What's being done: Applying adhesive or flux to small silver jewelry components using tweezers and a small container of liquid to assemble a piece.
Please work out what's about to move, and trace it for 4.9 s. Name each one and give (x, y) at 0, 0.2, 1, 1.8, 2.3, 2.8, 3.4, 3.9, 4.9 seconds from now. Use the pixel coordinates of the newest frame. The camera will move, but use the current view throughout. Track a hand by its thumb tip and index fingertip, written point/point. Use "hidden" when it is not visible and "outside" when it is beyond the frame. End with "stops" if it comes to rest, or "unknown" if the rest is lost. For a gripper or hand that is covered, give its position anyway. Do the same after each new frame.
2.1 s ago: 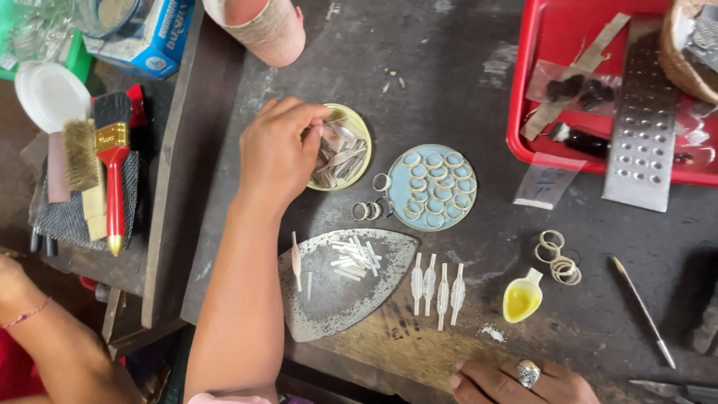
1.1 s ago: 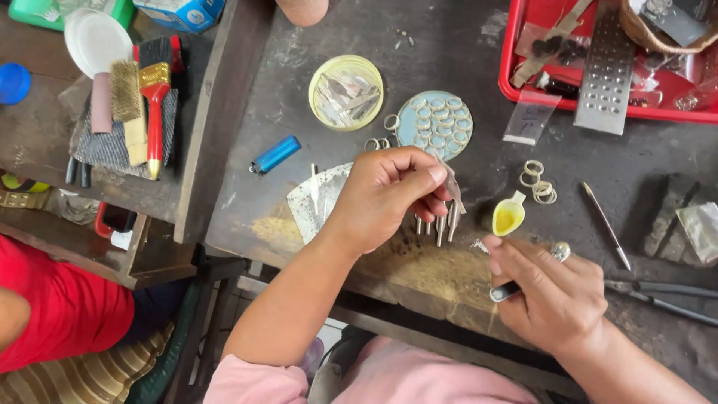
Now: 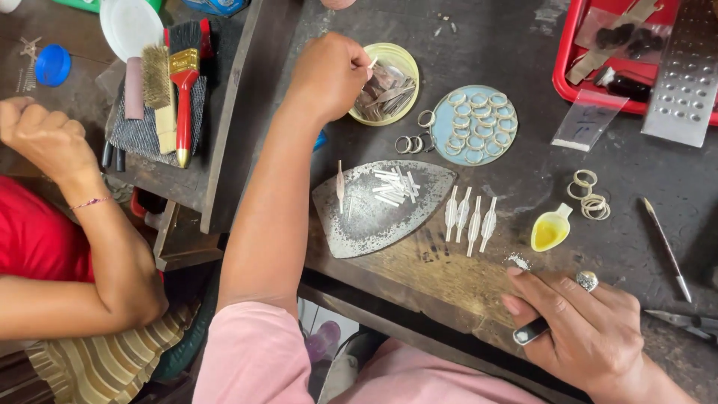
tapered silver ring blank: (370, 67) (376, 95) (384, 95) (384, 95) (384, 95) (384, 95) (384, 95) hidden hidden
tapered silver ring blank: hidden hidden hidden hidden hidden hidden hidden (373, 95) (383, 66)
left hand: (360, 69)/(350, 89) (372, 87)/(377, 100) (358, 67)/(367, 75) (367, 73)/(362, 75) (360, 67)/(362, 80) (365, 76)/(370, 85) (364, 87)/(376, 80) (365, 82)/(367, 84) (381, 68)/(381, 71)
right hand: (512, 298)/(515, 269) (512, 294)/(515, 270) (504, 295)/(510, 279) (511, 296)/(514, 281) (508, 295)/(513, 283) (508, 295)/(511, 282) (508, 296)/(513, 284) stops

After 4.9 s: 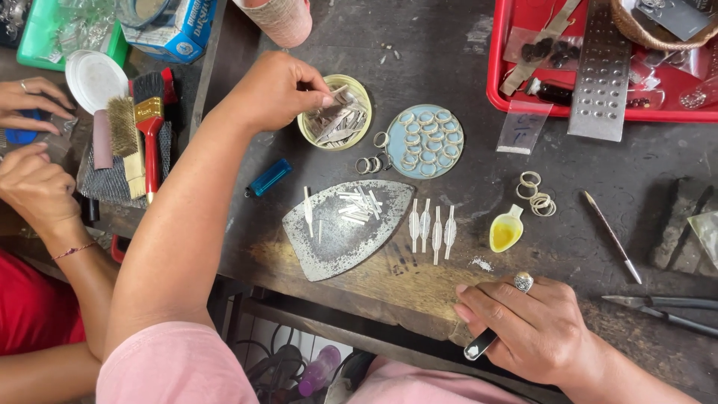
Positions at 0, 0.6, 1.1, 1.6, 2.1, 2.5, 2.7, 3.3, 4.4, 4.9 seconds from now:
dark metal tweezers: (480, 343) (499, 336) (558, 304) (579, 317) (613, 326) (593, 323) (589, 318) (593, 323) (589, 324) (557, 324)
tapered silver ring blank: (331, 98) (465, 275) (504, 320) (513, 324) (510, 312) (514, 312) (480, 294) (309, 209) hidden (310, 208)
tapered silver ring blank: hidden hidden hidden hidden hidden hidden hidden hidden (374, 180) (501, 356)
left hand: (329, 99)/(330, 102) (467, 276)/(469, 278) (506, 349)/(507, 339) (513, 348)/(523, 343) (499, 341)/(523, 321) (510, 340)/(523, 330) (469, 321)/(473, 312) (297, 211)/(295, 210) (373, 201)/(372, 168) (510, 360)/(504, 365)
right hand: (466, 305)/(464, 294) (480, 293)/(479, 281) (512, 303)/(508, 293) (540, 308)/(535, 289) (570, 315)/(559, 302) (552, 316)/(544, 302) (548, 317)/(534, 297) (554, 324)/(537, 304) (549, 328)/(534, 308) (518, 323)/(513, 331)

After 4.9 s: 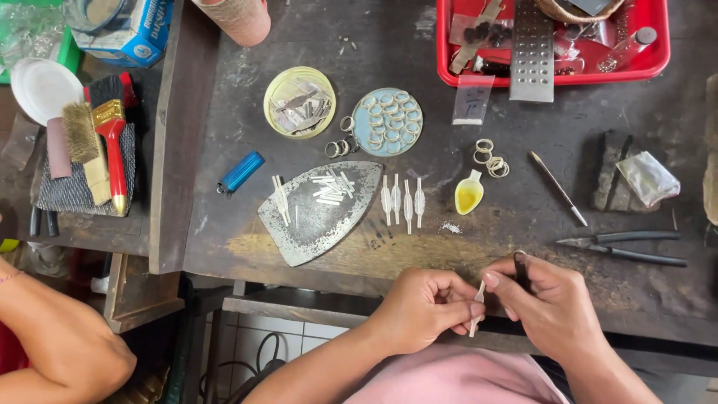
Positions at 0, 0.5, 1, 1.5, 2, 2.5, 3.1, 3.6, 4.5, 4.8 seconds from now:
dark metal tweezers: (522, 270) (523, 256) (514, 254) (574, 297) (584, 232) (573, 283) (522, 212) (429, 131) (387, 171) (441, 171)
tapered silver ring blank: (477, 307) (495, 284) (482, 273) (481, 268) (481, 268) (486, 265) (480, 267) stops
small thin silver strip: hidden hidden hidden hidden hidden hidden hidden hidden (345, 189) (376, 198)
left hand: (484, 308)/(480, 314) (454, 285)/(449, 286) (443, 277)/(439, 282) (440, 273)/(441, 276) (444, 273)/(442, 272) (487, 322)/(483, 295) (445, 274)/(437, 279) (422, 256)/(406, 278) (420, 256)/(415, 263) (430, 261)/(424, 269)
right hand: (488, 276)/(485, 285) (500, 259)/(521, 283) (493, 253)/(501, 244) (552, 294)/(521, 262) (626, 227)/(566, 220) (543, 273)/(542, 272) (498, 218)/(492, 199) (423, 138)/(424, 115) (370, 180)/(377, 188) (421, 182)/(413, 193)

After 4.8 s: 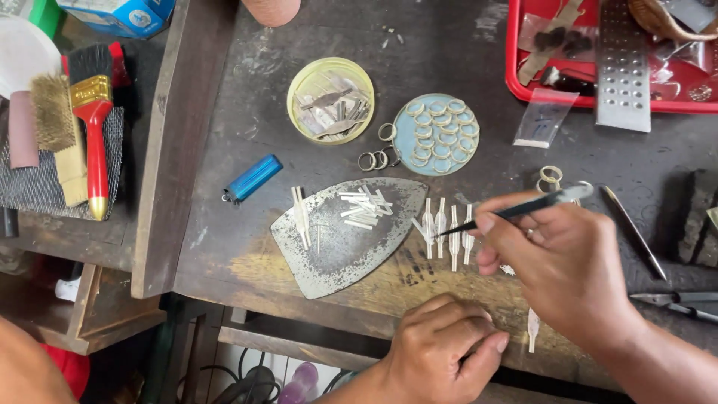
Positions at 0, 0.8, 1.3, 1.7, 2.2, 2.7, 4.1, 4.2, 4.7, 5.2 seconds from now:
dark metal tweezers: (516, 211) outside (692, 382) (669, 385) outside outside (643, 376) (643, 375) (642, 375) (653, 371)
tapered silver ring blank: (533, 325) (533, 325) (533, 325) (533, 325) (533, 325) (533, 325) (543, 312) stops
small thin silver strip: (422, 231) (576, 310) (576, 310) (579, 307) (545, 317) stops
left hand: (505, 331)/(491, 335) (553, 361)/(536, 362) (566, 372)/(547, 359) (569, 368)/(553, 349) (555, 356)/(543, 342) (553, 356)/(540, 345) (563, 391)/(552, 366) stops
right hand: (488, 221)/(474, 233) (597, 381)/(602, 373) (656, 356)/(652, 353) (630, 351)/(643, 351) (576, 371)/(590, 370) (564, 374)/(575, 370) (599, 349)/(601, 348) (600, 349)/(600, 347) (598, 350)/(604, 347) (614, 342)/(611, 339)

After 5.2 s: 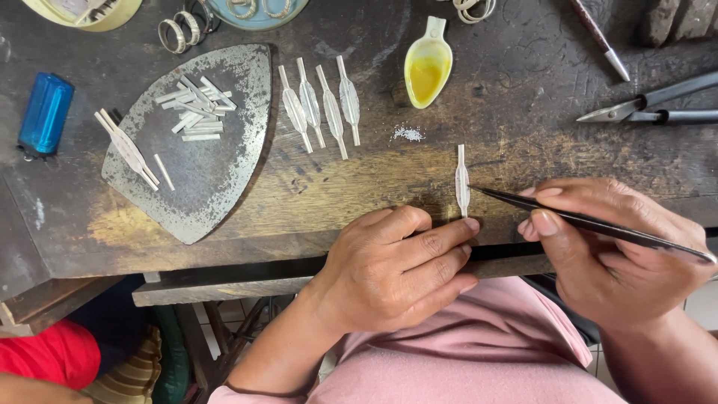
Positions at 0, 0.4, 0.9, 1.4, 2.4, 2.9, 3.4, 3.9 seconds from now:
dark metal tweezers: (591, 224) (581, 218) (581, 219) (582, 227) (582, 226) (590, 225) (569, 244) (535, 270)
left hand: (477, 278)/(466, 251) (476, 277)/(466, 251) (475, 278)/(465, 252) (470, 275)/(459, 253) (469, 269)/(456, 252) (471, 264)/(457, 240) (473, 253)/(454, 236) (472, 248)/(446, 239)
right hand: (544, 199)/(542, 196) (537, 193)/(541, 187) (536, 193)/(539, 185) (532, 202)/(535, 202) (535, 203)/(537, 202) (539, 203)/(540, 196) (524, 215)/(535, 207) (505, 237)/(507, 234)

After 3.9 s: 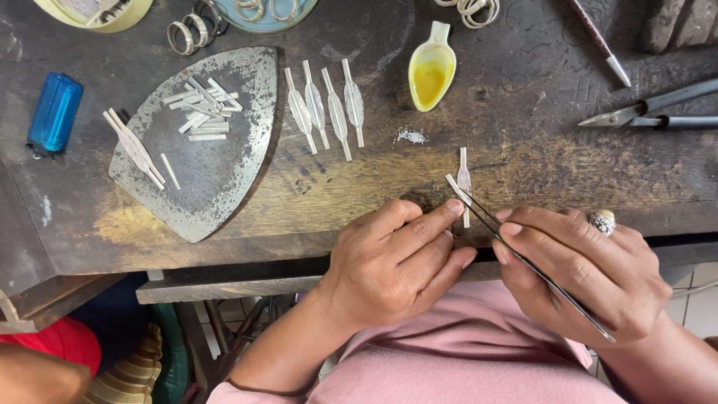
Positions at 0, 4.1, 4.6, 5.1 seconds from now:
dark metal tweezers: (536, 269) hidden hidden (573, 204)
tapered silver ring blank: (464, 183) (134, 170) stops
small thin silver strip: (457, 190) (478, 181) stops
left hand: (474, 247)/(449, 238) (49, 12)/(68, 6) (24, 8)/(27, 18) outside

